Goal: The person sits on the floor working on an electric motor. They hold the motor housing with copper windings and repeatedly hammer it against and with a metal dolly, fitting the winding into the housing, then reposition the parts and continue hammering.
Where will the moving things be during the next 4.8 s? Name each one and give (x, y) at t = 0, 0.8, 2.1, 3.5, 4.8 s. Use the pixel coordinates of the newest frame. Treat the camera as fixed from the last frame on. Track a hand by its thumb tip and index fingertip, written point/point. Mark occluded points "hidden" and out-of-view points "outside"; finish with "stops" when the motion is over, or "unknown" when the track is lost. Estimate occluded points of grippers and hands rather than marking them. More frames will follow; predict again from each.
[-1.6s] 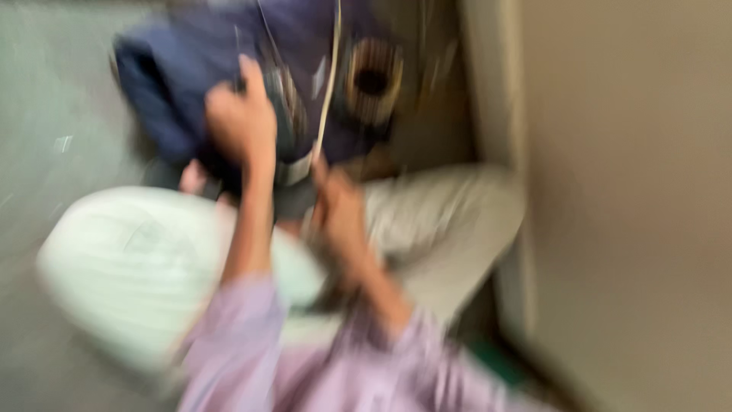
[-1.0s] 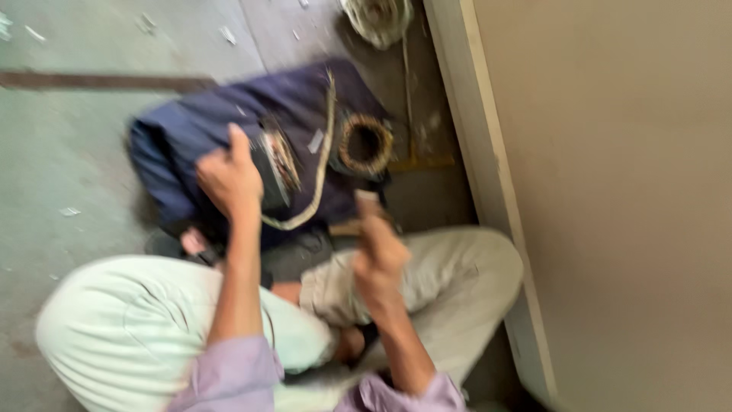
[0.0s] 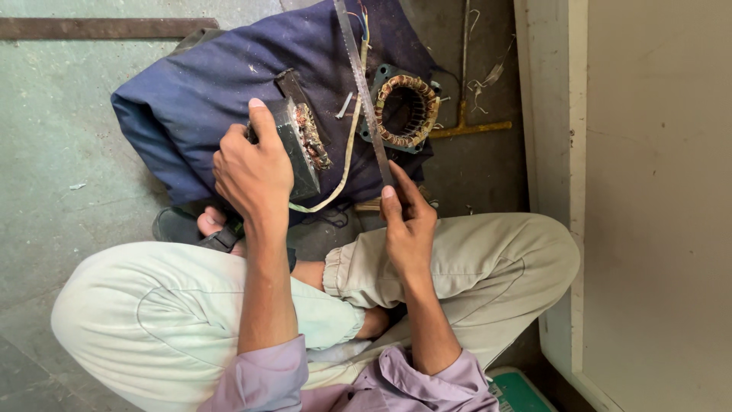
dark motor stator with copper windings and white cable: (293, 147) (280, 158) (330, 170) (369, 118) (362, 115)
thin hacksaw blade: (364, 97) (282, 129) stops
dark steel chisel bar: (293, 89) (293, 89) (293, 89) hidden (459, 110)
left hand: (257, 103)/(254, 134) (287, 130)/(270, 149) (323, 171)/(316, 163) (320, 77)/(277, 49) (436, 92)/(398, 91)
right hand: (384, 191)/(388, 166) (348, 162)/(355, 135) (400, 82)/(414, 46) (424, 49)/(395, 44) (559, 273)/(532, 224)

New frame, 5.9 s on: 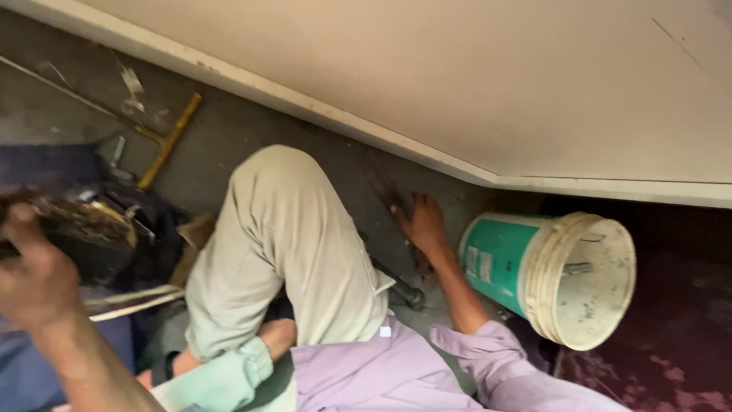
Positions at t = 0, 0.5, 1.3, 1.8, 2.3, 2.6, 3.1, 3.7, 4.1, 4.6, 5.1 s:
dark steel chisel bar: (17, 206) (4, 208) outside outside (2, 209) (4, 211) (18, 204) (28, 208) (29, 194) (23, 206) (39, 199)
flanged metal shaft used as a hammer: (395, 284) (385, 304) (79, 278) hidden hidden (5, 337) (41, 306) (35, 319) (101, 142) (383, 404) hidden
left hand: (19, 227)/(31, 215) (14, 217)/(12, 212) outside (1, 216)/outside (11, 212)/outside (17, 218)/outside (45, 217)/outside (43, 216)/(4, 201) (48, 206)/outside (40, 219)/outside (59, 213)/(12, 197)
right hand: (378, 214)/(397, 199) (380, 298)/(380, 277) (163, 312)/(185, 287) outside outside/(43, 331) (119, 349)/(139, 325) (157, 322)/(174, 308) (153, 343)/(183, 316) (151, 284)/(192, 274) (179, 326)/(247, 302) unknown

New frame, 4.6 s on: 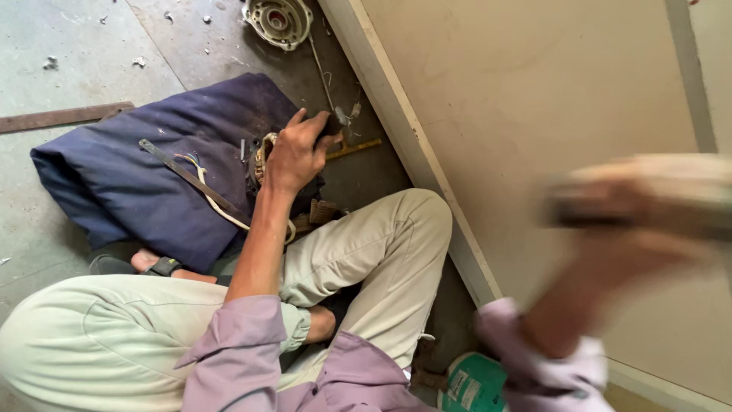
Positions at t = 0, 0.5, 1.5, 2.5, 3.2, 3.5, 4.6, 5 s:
dark motor stator with copper windings and white cable: (263, 164) (263, 164) (263, 164) (263, 164) (263, 164) (267, 178) (263, 181) (263, 171)
dark steel chisel bar: (329, 126) (331, 128) (302, 140) (296, 121) (232, 146) (227, 135) (228, 138) (214, 167)
flanged metal shaft used as a hammer: (675, 215) (697, 209) (370, 175) (340, 176) (343, 178) (342, 179) (347, 178) (349, 177)
left hand: (332, 136)/(329, 115) (335, 141)/(329, 119) (305, 149)/(296, 125) (308, 130)/(297, 120) (264, 140)/(231, 149) (260, 146)/(233, 155) (260, 140)/(231, 138) (260, 183)/(224, 163)
right hand: (566, 188)/(571, 202) (669, 192)/(665, 208) (351, 215)/(360, 214) (324, 214)/(328, 216) (328, 214)/(330, 216) stops

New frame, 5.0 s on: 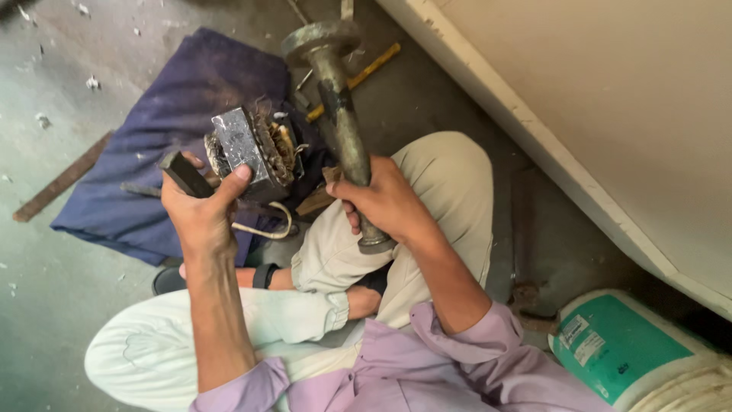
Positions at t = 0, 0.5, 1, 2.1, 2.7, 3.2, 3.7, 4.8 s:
dark steel chisel bar: (190, 177) (210, 188) (181, 188) (296, 105) (299, 114) (314, 108) (306, 95) (298, 95)
flanged metal shaft used as a hammer: (344, 128) (345, 132) (339, 135) (343, 130) (389, 174) (515, 148) (669, 159) (491, 129)
left hand: (247, 172)/(204, 162) (258, 180)/(221, 179) (179, 156)/(192, 164) (299, 119)/(284, 76) (308, 132)/(291, 94) (321, 128)/(302, 93) (314, 116)/(296, 81) (301, 106)/(286, 73)
right hand: (331, 187)/(338, 189) (332, 190)/(344, 190) (328, 192)/(338, 190) (329, 183)/(336, 182) (381, 230)/(394, 221) (438, 223)/(456, 221) (473, 229)/(496, 221) (443, 223)/(452, 211)

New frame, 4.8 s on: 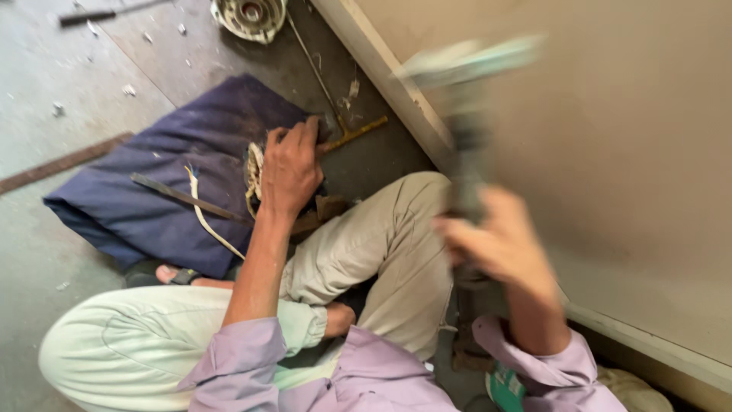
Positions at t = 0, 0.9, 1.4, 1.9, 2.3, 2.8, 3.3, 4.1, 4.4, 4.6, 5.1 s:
dark steel chisel bar: (320, 135) (320, 134) (306, 124) (290, 125) (300, 125) (302, 135) (316, 138) (329, 138) (332, 140) (329, 137) (312, 132)
flanged metal shaft used as a hammer: (469, 160) (388, 180) (387, 173) (386, 171) (377, 173) (378, 171) (384, 180) (524, 159) (389, 193) (513, 150) (404, 182)
left hand: (319, 144)/(317, 118) (323, 148)/(319, 124) (323, 127)/(310, 115) (299, 113)/(297, 118) (313, 123)/(303, 124) (309, 141)/(302, 124) (319, 151)/(313, 125) (332, 155)/(325, 131) (331, 154)/(324, 130) (329, 155)/(324, 127) (315, 147)/(308, 126)
right hand: (435, 222)/(439, 217) (390, 233)/(397, 229) (374, 222)/(381, 216) (369, 221)/(373, 215) (364, 225)/(369, 219) (362, 224)/(367, 217) (379, 230)/(386, 227) (464, 241)/(471, 235) (399, 239)/(408, 242) (463, 235)/(469, 227) (388, 242)/(397, 241)

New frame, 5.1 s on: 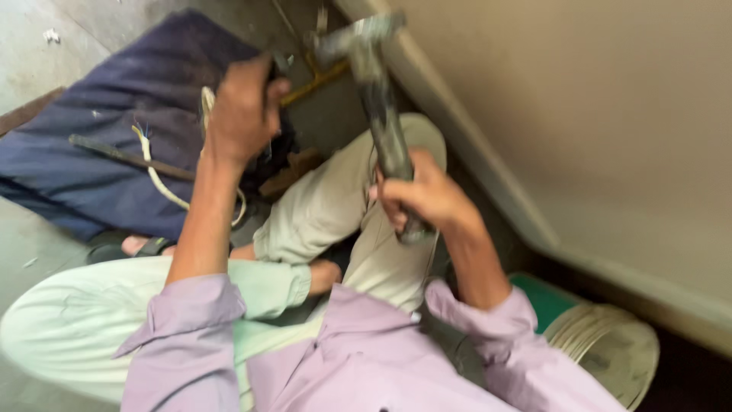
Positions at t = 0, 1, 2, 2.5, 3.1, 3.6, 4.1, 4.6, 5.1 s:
dark steel chisel bar: (277, 71) (221, 88) (283, 130) (291, 102) (300, 101) (308, 103) (306, 106) (305, 111) (309, 99)
flanged metal shaft used as a hammer: (384, 124) (338, 127) (370, 132) (376, 158) (400, 153) (394, 155) (399, 167) (386, 156) (378, 163)
left hand: (282, 89)/(271, 64) (216, 72)/(220, 65) (272, 119)/(258, 95) (289, 110)/(270, 82) (287, 105)/(278, 87) (287, 104)/(280, 90) (281, 94)/(274, 84) (290, 105)/(281, 93) (289, 104)/(280, 93)
right hand: (370, 192)/(379, 190) (339, 193)/(344, 186) (357, 191)/(362, 182) (377, 207)/(383, 195) (391, 207)/(401, 202) (387, 211)/(395, 206) (395, 205)/(406, 199) (385, 208)/(393, 202) (387, 205)/(397, 205)

